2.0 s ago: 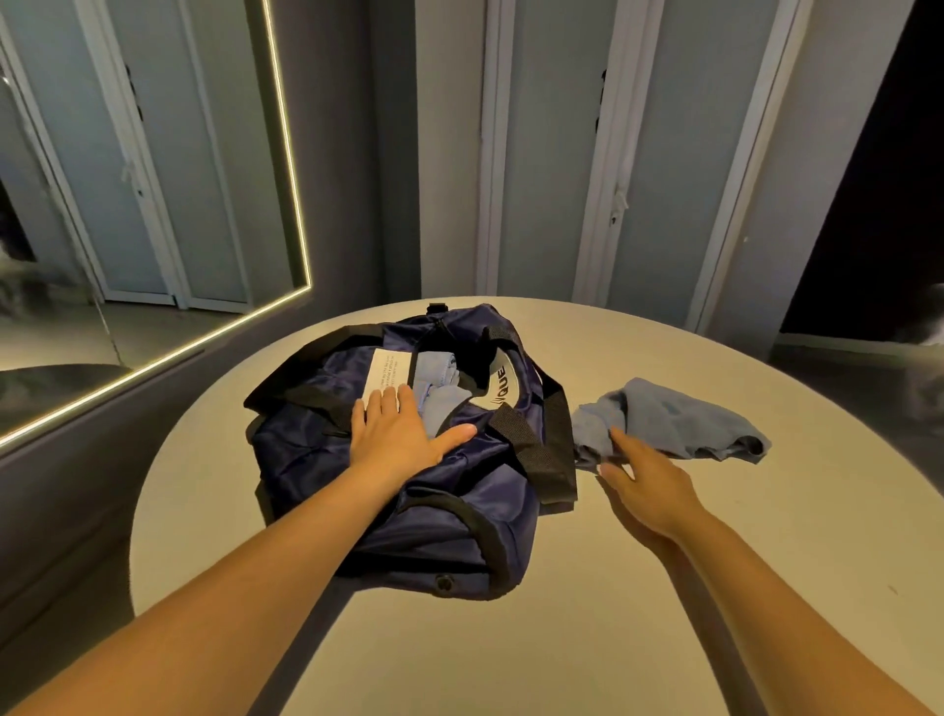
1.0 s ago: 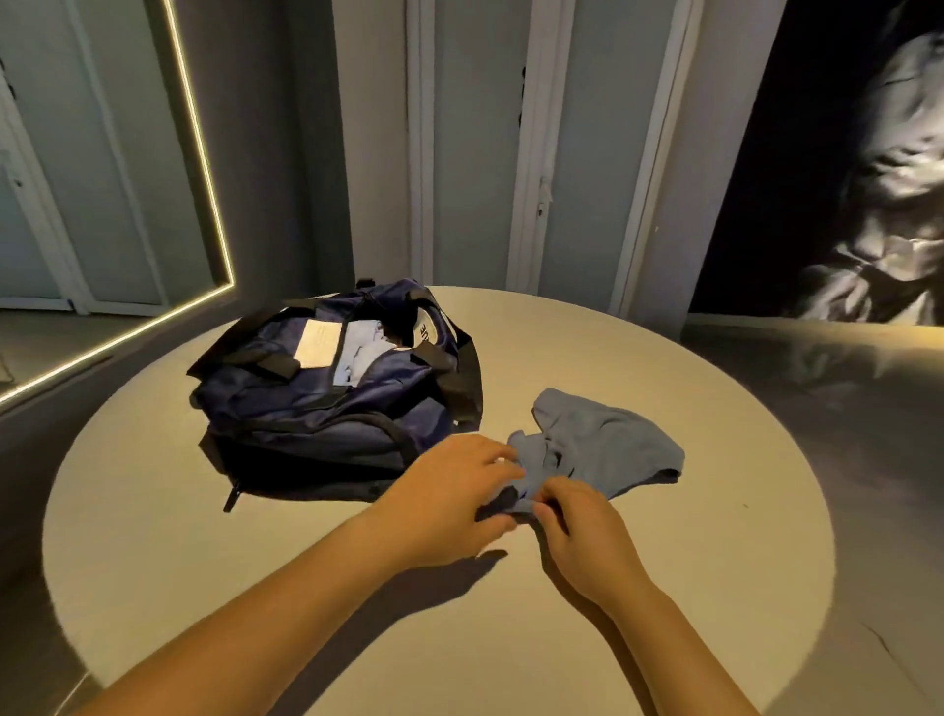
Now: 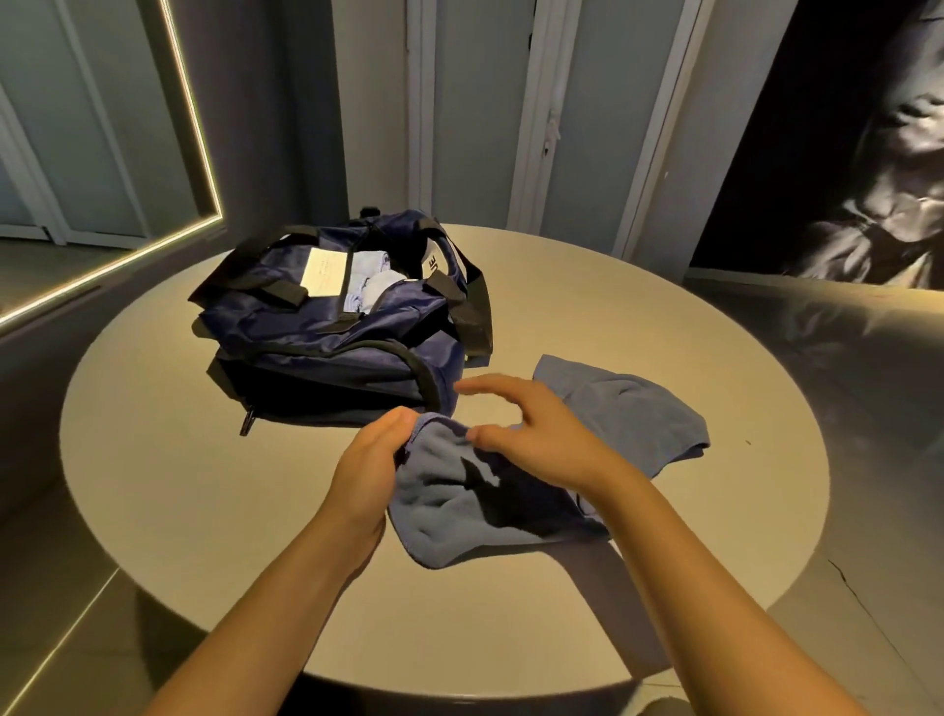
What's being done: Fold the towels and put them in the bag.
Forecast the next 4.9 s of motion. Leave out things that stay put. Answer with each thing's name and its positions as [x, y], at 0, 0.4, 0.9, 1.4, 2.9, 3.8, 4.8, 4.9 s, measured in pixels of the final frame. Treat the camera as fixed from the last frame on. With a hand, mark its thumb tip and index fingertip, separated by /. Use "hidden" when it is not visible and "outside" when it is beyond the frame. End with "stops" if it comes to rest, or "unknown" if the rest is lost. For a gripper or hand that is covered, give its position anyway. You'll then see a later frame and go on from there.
blue-gray towel: [568, 480] [542, 476] [508, 467] [521, 469] [528, 480] [520, 478] [501, 469] [501, 461]
left hand: [408, 417]/[436, 440] [413, 412]/[421, 422] [354, 384]/[378, 413] [423, 385]/[429, 351] [521, 394]/[534, 386] [478, 311]/[478, 315] [431, 302]/[434, 306] [421, 302]/[424, 310]
right hand: [469, 428]/[452, 393] [458, 411]/[449, 420] [523, 399]/[526, 407] [489, 367]/[501, 380] [547, 408]/[552, 402] [568, 415]/[558, 449] [573, 403]/[593, 408] [578, 397]/[593, 399]

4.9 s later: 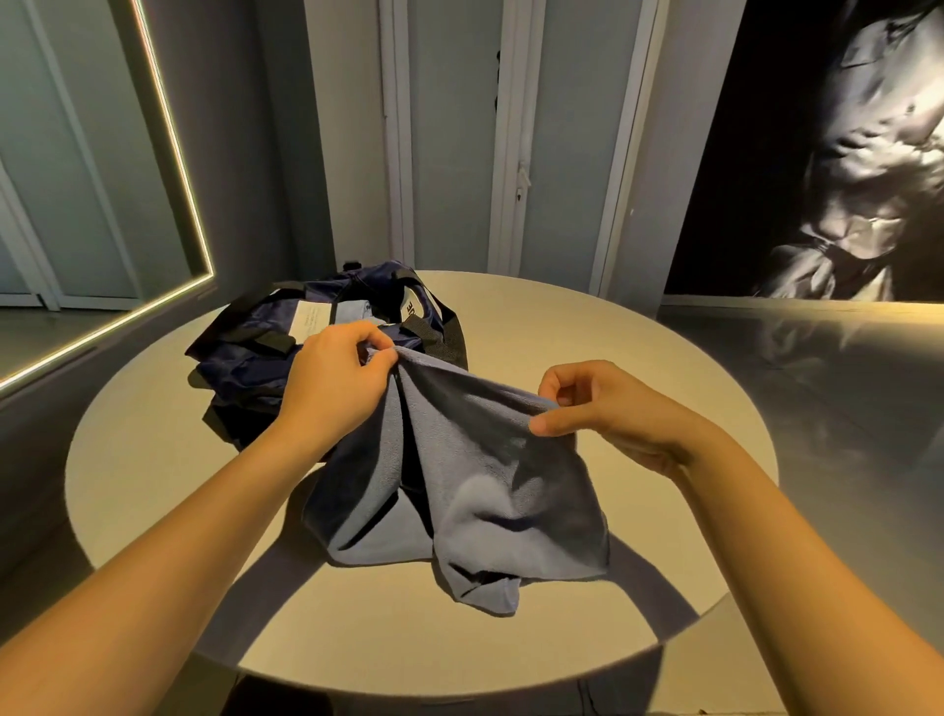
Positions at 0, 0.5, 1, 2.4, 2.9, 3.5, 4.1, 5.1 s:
blue-gray towel: [465, 480] [472, 473] [441, 492] [452, 512] [459, 514] [470, 458] [497, 456] [488, 419]
left hand: [390, 344]/[393, 352] [377, 368]/[381, 370] [400, 381]/[419, 367] [419, 432]/[429, 429] [418, 433]/[445, 426] [376, 480]/[373, 494] [404, 496]/[406, 464] [405, 411]/[409, 419]
right hand: [527, 418]/[540, 419] [602, 377]/[589, 383] [498, 374]/[475, 373] [432, 434]/[431, 435] [433, 439]/[437, 423] [525, 302]/[526, 318] [581, 305]/[571, 324] [568, 289]/[539, 287]

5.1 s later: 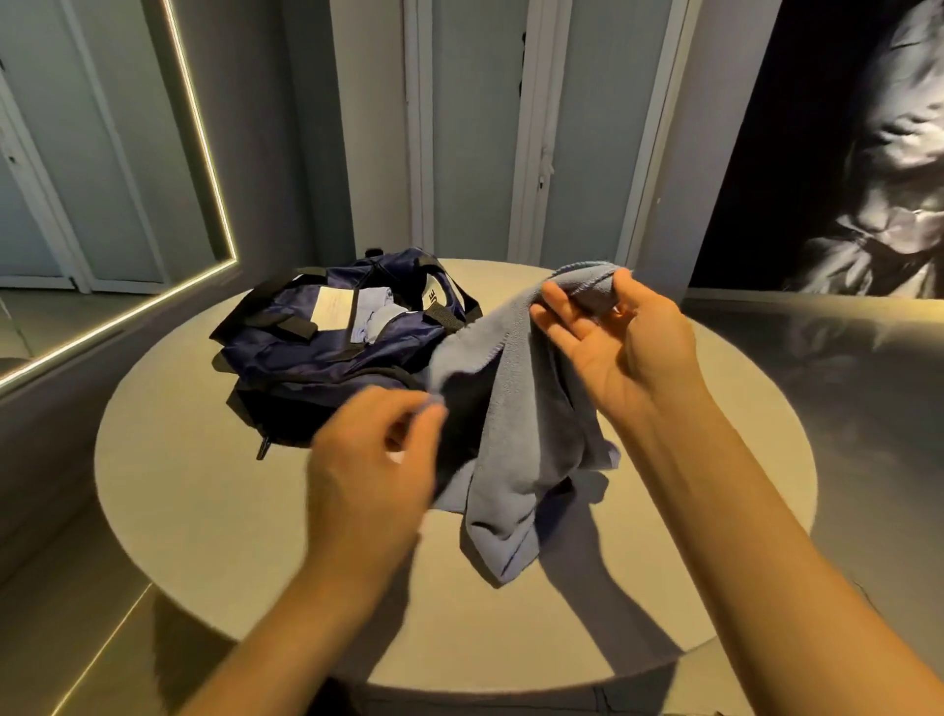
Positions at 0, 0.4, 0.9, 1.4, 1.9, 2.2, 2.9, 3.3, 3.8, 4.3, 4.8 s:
blue-gray towel: [516, 413] [527, 424] [519, 471] [479, 479] [488, 471] [484, 476] [497, 496] [495, 497] [492, 499] [506, 419] [508, 365]
left hand: [431, 403]/[435, 411] [512, 462]/[496, 455] [437, 425]/[449, 436] [431, 453]/[425, 442] [431, 442]/[427, 441] [424, 413]/[432, 418] [477, 425]/[487, 420] [467, 432]/[485, 425] [464, 415]/[469, 424] [336, 315]/[350, 326] [324, 212]/[344, 217]
right hand: [604, 279]/[572, 276] [602, 309]/[573, 303] [611, 378]/[608, 380] [501, 490]/[519, 483] [481, 494]/[486, 502] [497, 455]/[514, 485] [496, 412]/[482, 428] [491, 417]/[481, 441] [508, 427]/[491, 444] [630, 337]/[631, 323] [686, 227]/[678, 241]

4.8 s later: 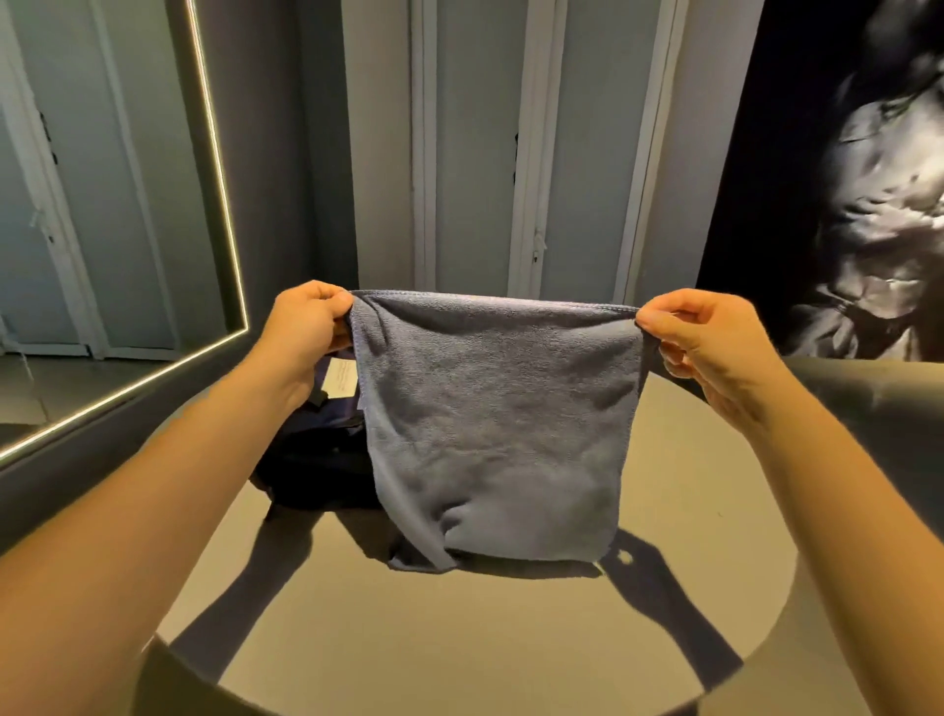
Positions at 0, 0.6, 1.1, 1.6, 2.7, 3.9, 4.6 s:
blue-gray towel: [499, 428] [490, 432] [522, 476] [523, 553] [563, 586] [573, 555] [573, 557]
left hand: [344, 300]/[361, 304] [261, 217]/[281, 226] [332, 224]/[305, 257] [319, 319]/[319, 332] [449, 424]/[448, 436] [481, 492]/[469, 491] [463, 486]/[457, 480]
right hand: [642, 313]/[637, 323] [689, 241]/[686, 259] [771, 237]/[761, 253] [778, 328]/[745, 334] [697, 436]/[690, 445] [680, 543]/[702, 569] [720, 604]/[760, 658]

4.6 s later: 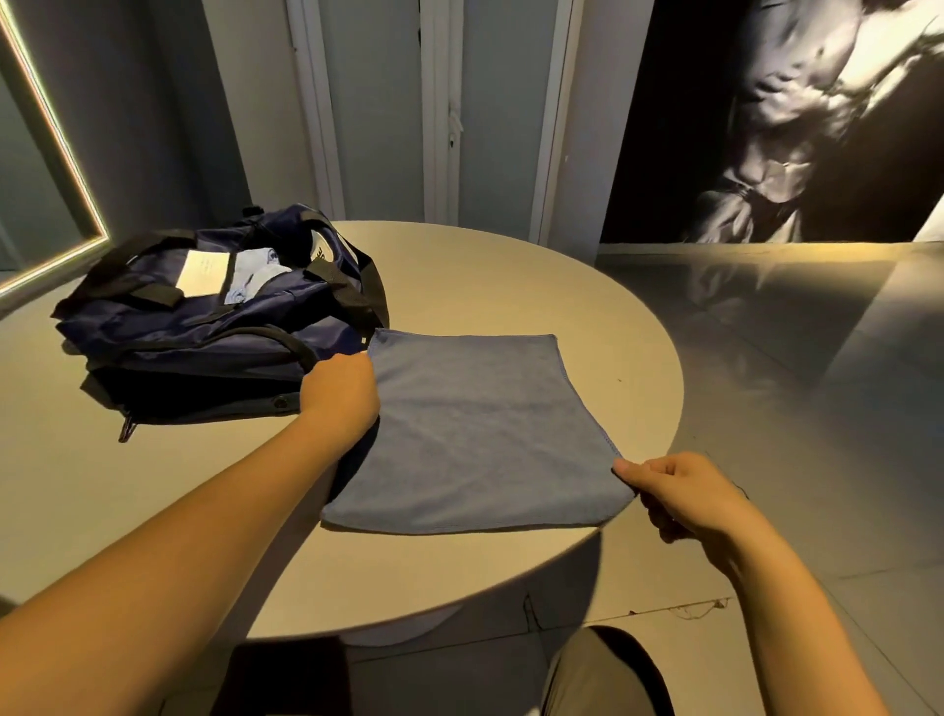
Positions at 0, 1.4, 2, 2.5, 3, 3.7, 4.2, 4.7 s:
blue-gray towel: [475, 435] [482, 491] [470, 432] [462, 443] [455, 447] [452, 456] [418, 463] [381, 488]
left hand: [360, 382]/[353, 376] [385, 602]/[390, 598] [361, 365]/[353, 390] [349, 390]/[341, 420] [327, 389]/[323, 405] [420, 492]/[400, 409] [342, 486]/[340, 439] [305, 543]/[311, 504]
right hand: [610, 458]/[641, 498] [687, 506]/[664, 478] [604, 336]/[593, 343] [557, 370]/[559, 387] [555, 373]/[555, 385] [492, 454]/[510, 399] [426, 539]/[421, 503] [374, 623]/[367, 581]

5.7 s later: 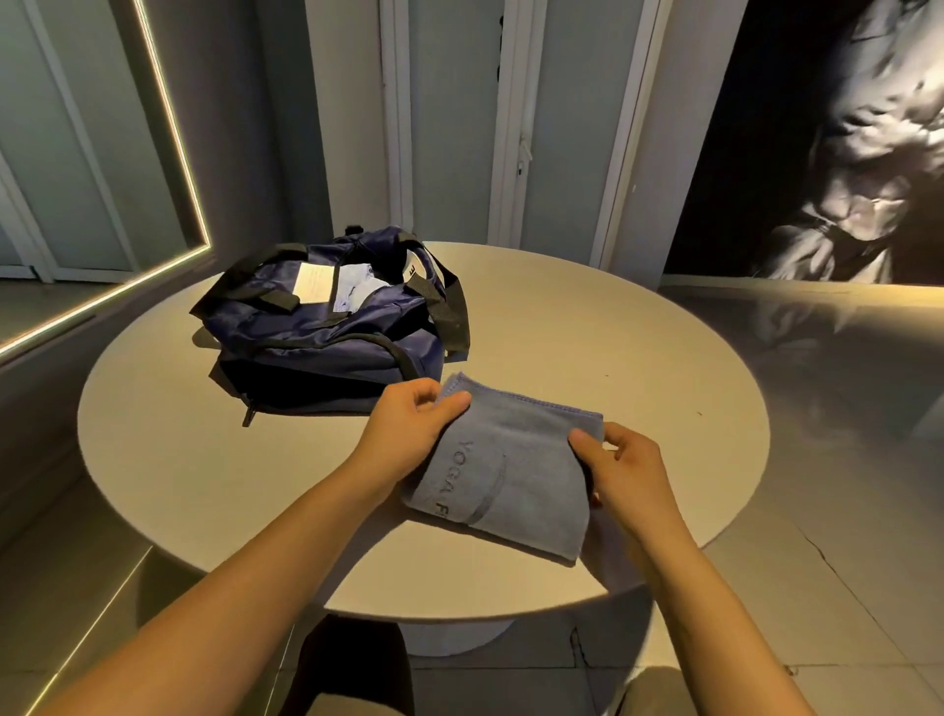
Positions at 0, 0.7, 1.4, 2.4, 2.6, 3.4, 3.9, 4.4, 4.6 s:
blue-gray towel: [506, 469] [505, 484] [499, 487] [478, 469] [476, 472] [480, 456] [477, 453] [495, 443] [504, 444]
left hand: [465, 395]/[453, 416] [452, 425]/[442, 433] [498, 456]/[502, 409] [438, 511]/[425, 481] [433, 508]/[413, 482] [424, 416]/[417, 429] [427, 412]/[420, 400] [492, 460]/[496, 426] [485, 452]/[494, 424]
right hand: [573, 428]/[560, 435] [569, 442]/[574, 457] [526, 442]/[543, 418] [525, 515]/[525, 499] [521, 519]/[527, 509] [530, 427]/[542, 455] [527, 435]/[512, 440] [521, 422]/[515, 417] [526, 467]/[514, 432]

